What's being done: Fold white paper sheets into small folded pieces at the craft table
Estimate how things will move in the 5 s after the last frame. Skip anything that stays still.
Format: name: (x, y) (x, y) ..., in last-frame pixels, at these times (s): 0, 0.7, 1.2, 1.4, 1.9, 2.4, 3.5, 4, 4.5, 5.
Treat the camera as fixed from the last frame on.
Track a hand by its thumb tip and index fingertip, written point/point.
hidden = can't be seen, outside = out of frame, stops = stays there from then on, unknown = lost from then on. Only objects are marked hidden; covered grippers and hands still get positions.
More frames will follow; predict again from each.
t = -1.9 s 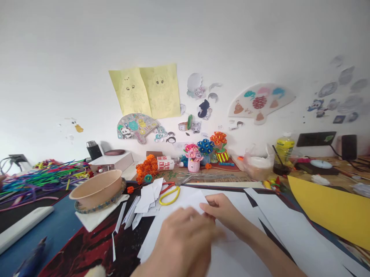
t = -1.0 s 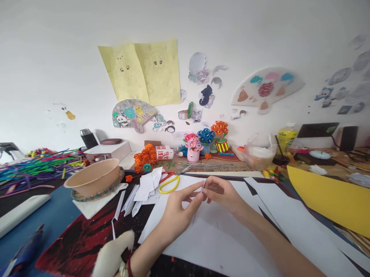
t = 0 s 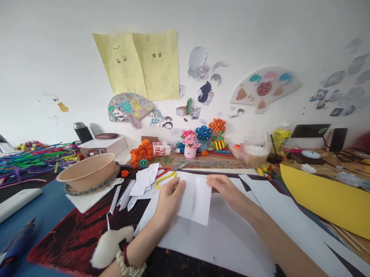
small white paper sheet: (194, 198) (199, 204) (200, 211) (199, 212) (199, 201) (189, 189) (197, 194) (198, 204) (198, 222) (203, 212)
left hand: (189, 180)/(187, 190) (192, 186)/(191, 183) (194, 189)/(194, 194) (194, 188)/(193, 194) (200, 194)/(198, 187) (193, 185)/(189, 184) (189, 187)/(190, 191) (192, 195)/(195, 199) (193, 204)/(191, 213) (193, 207)/(189, 213)
right hand: (204, 181)/(213, 191) (199, 189)/(201, 196) (197, 189)/(197, 200) (197, 189)/(196, 194) (201, 183)/(197, 173) (194, 191)/(189, 193) (200, 185)/(203, 194) (199, 189)/(199, 196) (197, 196)/(198, 205) (202, 191)/(203, 199)

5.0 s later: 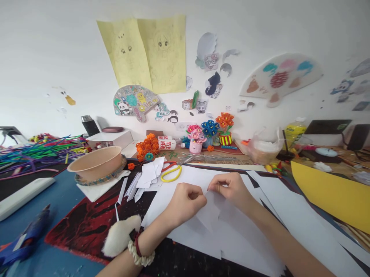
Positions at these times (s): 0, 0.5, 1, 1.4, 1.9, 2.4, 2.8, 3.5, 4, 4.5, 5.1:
small white paper sheet: (210, 206) (221, 186) (203, 194) (211, 209) (203, 197) (186, 178) (197, 181) (201, 187) (202, 190) (205, 193) (209, 191)
left hand: (200, 200)/(195, 206) (197, 196)/(197, 205) (196, 179)/(188, 190) (205, 184)/(196, 197) (193, 174)/(188, 188) (175, 164)/(175, 176) (193, 176)/(189, 180) (199, 187)/(200, 189) stops
right hand: (209, 185)/(210, 193) (226, 171)/(229, 177) (209, 189)/(213, 197) (209, 193)/(216, 202) (211, 193)/(220, 201) (215, 188)/(219, 197) (206, 181)/(208, 185) (201, 189)/(200, 193) (204, 186)/(204, 195) (209, 183)/(208, 191) (216, 176)/(216, 184)

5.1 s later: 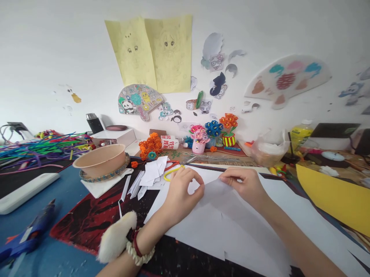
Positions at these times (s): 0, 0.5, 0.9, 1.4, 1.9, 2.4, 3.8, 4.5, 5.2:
small white paper sheet: (213, 191) (214, 190) (220, 183) (208, 196) (209, 196) (210, 196) (209, 196) (209, 196) (227, 177)
right hand: (220, 176)/(220, 184) (223, 176)/(223, 183) (231, 170)/(231, 176) (208, 188)/(207, 198) (209, 187)/(208, 196) (211, 186)/(209, 195) (207, 187)/(208, 197) (208, 186)/(208, 197) (237, 165)/(236, 170)

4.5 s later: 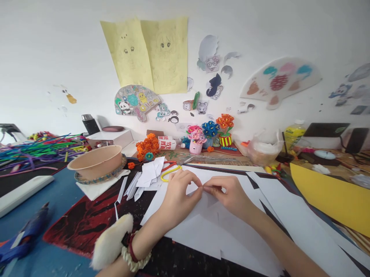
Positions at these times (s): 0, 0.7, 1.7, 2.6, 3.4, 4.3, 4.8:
small white paper sheet: (205, 195) (223, 177) (204, 185) (204, 194) (204, 194) (207, 194) (204, 193)
left hand: (199, 188)/(202, 190) (195, 186)/(197, 188) (199, 188)/(198, 192) (199, 187)/(202, 189) (198, 187)/(201, 189) (198, 186)/(200, 190) (195, 180)/(197, 184)
right hand: (204, 186)/(204, 197) (232, 165)/(232, 169) (204, 183)/(211, 190) (202, 188)/(216, 192) (201, 188)/(216, 192) (213, 176)/(224, 184) (210, 177)/(219, 184)

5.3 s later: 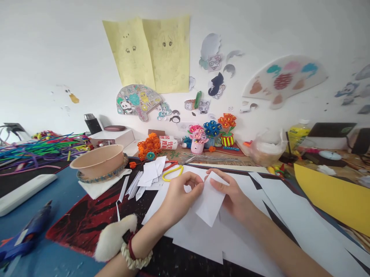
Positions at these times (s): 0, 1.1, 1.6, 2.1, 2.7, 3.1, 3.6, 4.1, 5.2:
small white paper sheet: (210, 199) (209, 195) (212, 190) (214, 183) (210, 193) (212, 186) (211, 175) (197, 174) (200, 192)
left hand: (202, 183)/(204, 188) (202, 190)/(204, 193) (201, 188)/(203, 191) (194, 182)/(196, 186) (202, 190)/(205, 193) (199, 187)/(201, 190) (206, 186)/(205, 186) (202, 179)/(202, 189) (205, 179)/(199, 191)
right hand: (210, 179)/(209, 175) (212, 186)/(210, 197) (225, 182)/(218, 191) (232, 177)/(224, 184) (220, 186)/(215, 198) (230, 179)/(221, 187) (222, 170)/(220, 175) (205, 181)/(199, 170) (204, 189)/(203, 193)

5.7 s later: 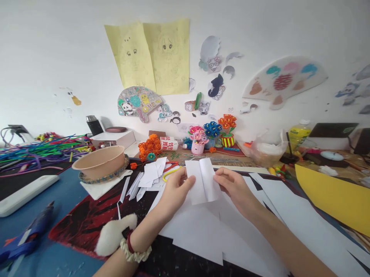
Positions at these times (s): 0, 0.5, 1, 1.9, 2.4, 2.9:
small white paper sheet: (201, 181) (202, 190) (211, 202) (207, 219) (210, 224) (211, 193)
left hand: (197, 177)/(196, 181) (202, 190)/(194, 193) (202, 188)/(192, 190) (207, 190)/(207, 197) (207, 187)/(206, 195) (199, 176)/(193, 185)
right hand: (212, 176)/(217, 181) (208, 184)/(208, 169) (214, 185)/(214, 188) (206, 190)/(210, 203) (207, 187)/(213, 203) (214, 176)/(210, 175)

